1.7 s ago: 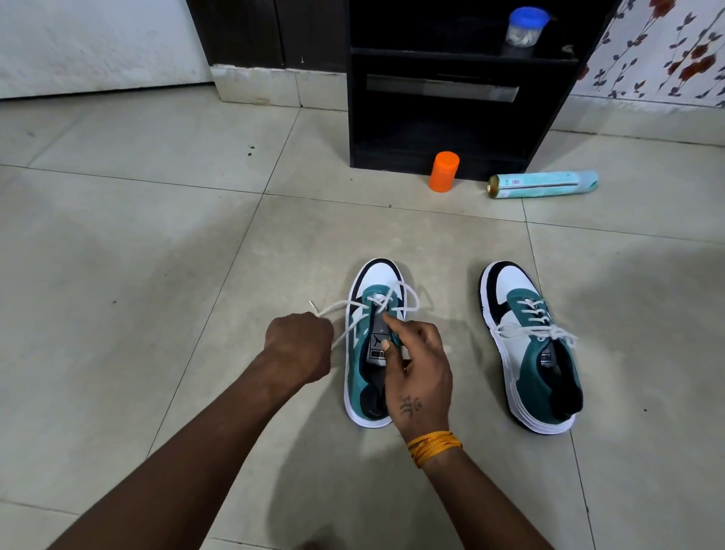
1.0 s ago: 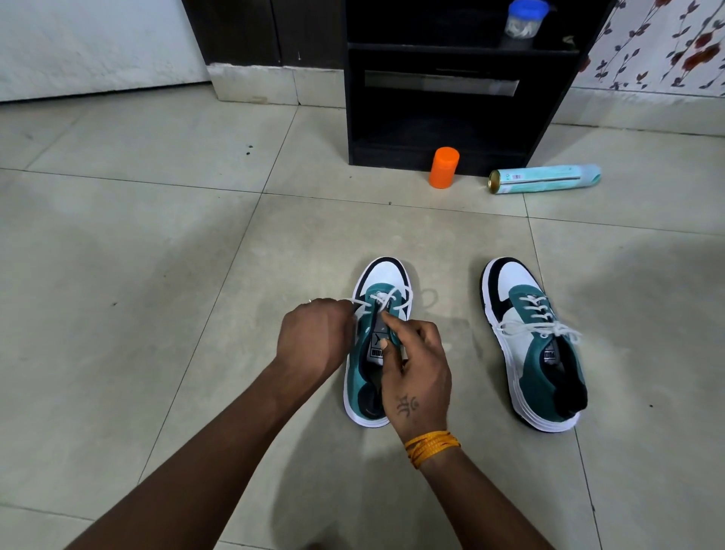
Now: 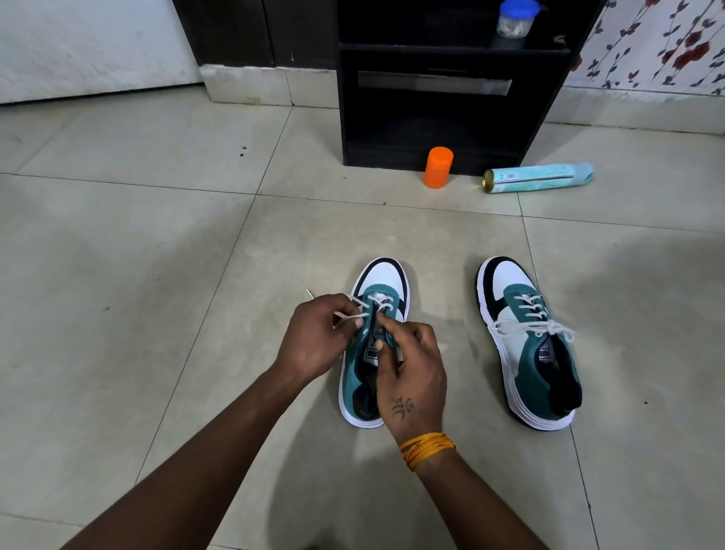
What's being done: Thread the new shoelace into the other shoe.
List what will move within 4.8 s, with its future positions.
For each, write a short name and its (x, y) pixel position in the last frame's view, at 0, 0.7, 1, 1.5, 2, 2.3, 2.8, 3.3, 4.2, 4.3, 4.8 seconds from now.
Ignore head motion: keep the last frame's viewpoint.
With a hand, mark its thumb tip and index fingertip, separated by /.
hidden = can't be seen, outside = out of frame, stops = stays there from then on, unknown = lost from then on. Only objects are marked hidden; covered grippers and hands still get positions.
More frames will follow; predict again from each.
white shoelace: (356, 311) (363, 309) (355, 309) (360, 300) (340, 273) (326, 281) (329, 271) (353, 300) (370, 296) (389, 294) (389, 299)
left hand: (356, 321)/(358, 323) (357, 305)/(358, 302) (345, 300)/(347, 310) (347, 262)/(342, 289) (322, 227)/(314, 258) (322, 234)/(316, 266) (332, 249)/(333, 281) (330, 261)/(347, 260) (363, 287)/(370, 290) (379, 298)/(386, 298) (385, 320)/(377, 318)
right hand: (387, 345)/(384, 313) (395, 340)/(392, 313) (399, 341)/(392, 315) (399, 328)/(398, 305) (354, 276)/(352, 282) (337, 247)/(326, 234) (355, 267)/(340, 259) (370, 283)/(361, 260) (409, 312)/(411, 293) (393, 331)/(402, 306) (401, 331)/(401, 312)

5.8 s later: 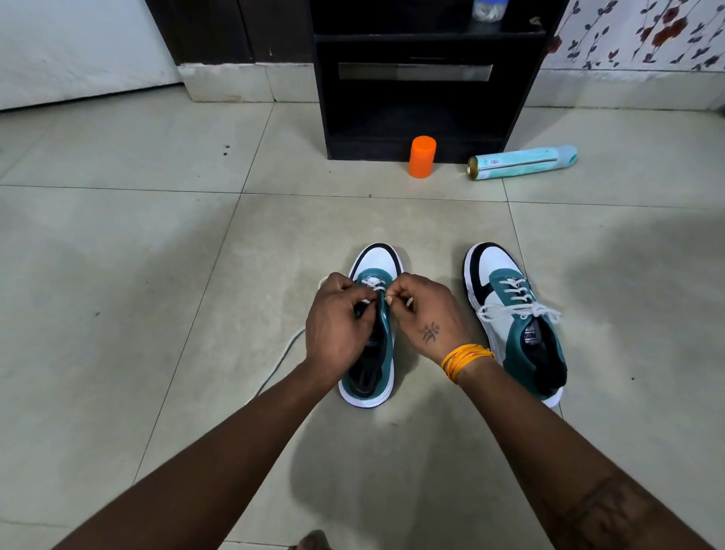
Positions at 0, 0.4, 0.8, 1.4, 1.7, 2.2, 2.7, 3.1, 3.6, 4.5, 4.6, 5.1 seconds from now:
white shoelace: (376, 288) (369, 289) (371, 290) (370, 292) (376, 292) (373, 289) (375, 291) (378, 292) (355, 298) (346, 284) (354, 282) (361, 287)
left hand: (372, 302)/(376, 292) (364, 322)/(353, 325) (361, 322)/(351, 325) (360, 321)/(351, 325) (360, 321)/(351, 325) (361, 321)/(351, 323) (363, 315)/(357, 313) (373, 292)/(378, 295) (339, 273)/(341, 272) (352, 280)/(353, 277) (345, 281)/(351, 274) (345, 288)/(339, 291)
right hand: (396, 300)/(396, 301) (422, 304)/(424, 296) (433, 324)/(430, 313) (409, 312)/(409, 302) (434, 332)/(432, 326) (408, 316)/(410, 318) (392, 296)/(387, 299) (384, 269)/(374, 274) (373, 288)/(372, 298) (360, 287)/(358, 287) (373, 283)/(369, 286) (390, 289)/(388, 282)

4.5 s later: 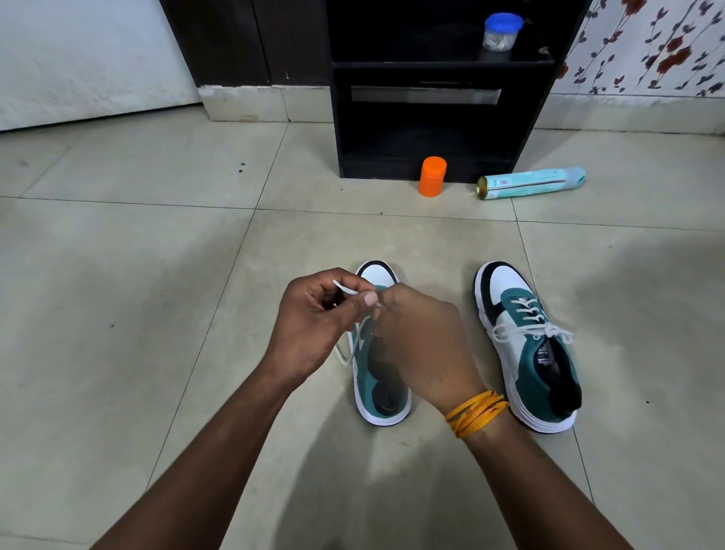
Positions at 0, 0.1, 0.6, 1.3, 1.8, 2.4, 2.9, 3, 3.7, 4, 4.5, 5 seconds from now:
white shoelace: (362, 302) (370, 300) (376, 305) (382, 311) (374, 313) (374, 313) (377, 316) (368, 319) (371, 313) (362, 323) stops
left hand: (368, 298)/(369, 295) (361, 298)/(367, 292) (360, 305)/(354, 308) (381, 340)/(374, 322) (364, 329)/(370, 323) (361, 324)/(367, 321) (335, 331)/(338, 333) (315, 351)/(312, 346) (344, 342)/(349, 336) (308, 351)/(305, 344) (301, 353)/(304, 348) (341, 337)/(330, 345)
right hand: (377, 306)/(374, 305) (389, 301)/(384, 304) (404, 307)/(403, 300) (399, 325)/(396, 324) (381, 324)/(378, 324) (378, 323)/(375, 322) (385, 349)/(392, 338) stops

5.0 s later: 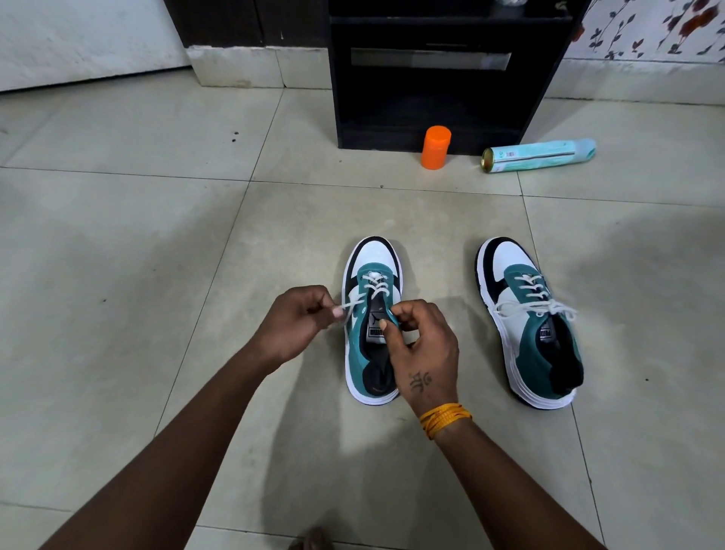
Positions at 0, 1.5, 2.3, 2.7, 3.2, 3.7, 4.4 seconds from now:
white shoelace: (362, 297) (355, 299) (338, 283) (346, 285) (352, 294) (356, 297) (370, 287)
left hand: (339, 313)/(328, 321) (331, 277)/(321, 302) (332, 263)/(320, 290) (332, 262)/(326, 289) (340, 281)/(349, 297) (330, 288)/(343, 288) (357, 292)/(363, 295)
right hand: (387, 322)/(395, 315) (389, 319)/(396, 314) (344, 285)/(343, 276) (360, 284)/(355, 283) (372, 292)/(369, 296) (368, 298)/(359, 274) (398, 309)/(399, 291)

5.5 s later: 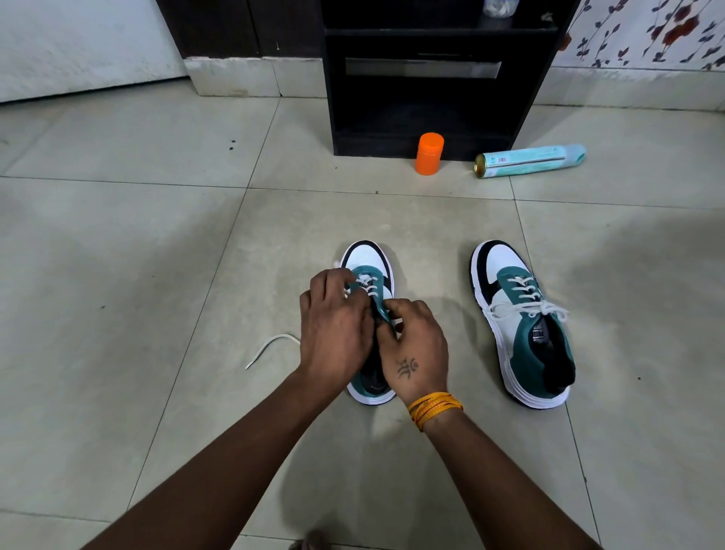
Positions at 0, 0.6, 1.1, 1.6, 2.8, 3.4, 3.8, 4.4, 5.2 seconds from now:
white shoelace: (365, 287) (368, 289) (365, 291) (365, 291) (373, 295) (368, 283) (380, 299) (362, 279) (369, 279)
left hand: (360, 310)/(360, 307) (363, 309)/(366, 304) (361, 326)/(347, 327) (359, 322)/(347, 323) (355, 320)/(345, 324) (369, 305)/(359, 299) (371, 275)/(375, 280) (354, 272)/(353, 276) (346, 279)/(349, 274)
right hand: (382, 321)/(381, 306) (388, 302)/(383, 301) (406, 313)/(405, 294) (404, 316)/(405, 307) (398, 306)/(402, 313) (395, 292)/(391, 290) (394, 271)/(380, 266) (371, 289)/(363, 281) (395, 280)/(390, 275)

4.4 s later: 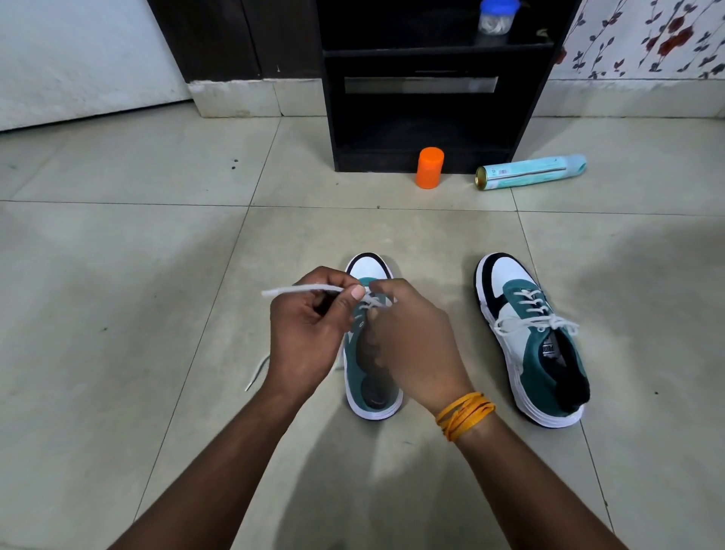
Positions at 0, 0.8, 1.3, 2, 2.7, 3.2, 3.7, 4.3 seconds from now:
white shoelace: (365, 297) (372, 297) (368, 309) (363, 323) (357, 326) (369, 326) (374, 325) (363, 321)
left hand: (357, 290)/(356, 295) (349, 297)/(351, 292) (363, 317)/(361, 313) (352, 328)/(355, 330) (315, 367)/(319, 367) (341, 335)/(338, 336) (349, 330)/(348, 327) (345, 329)/(346, 333)
right hand: (374, 307)/(366, 299) (399, 297)/(394, 292) (381, 313)/(375, 309) (372, 324)/(373, 323) (381, 340)/(393, 336) (381, 339)/(390, 335) (378, 335)/(399, 339) (381, 335)/(391, 330)

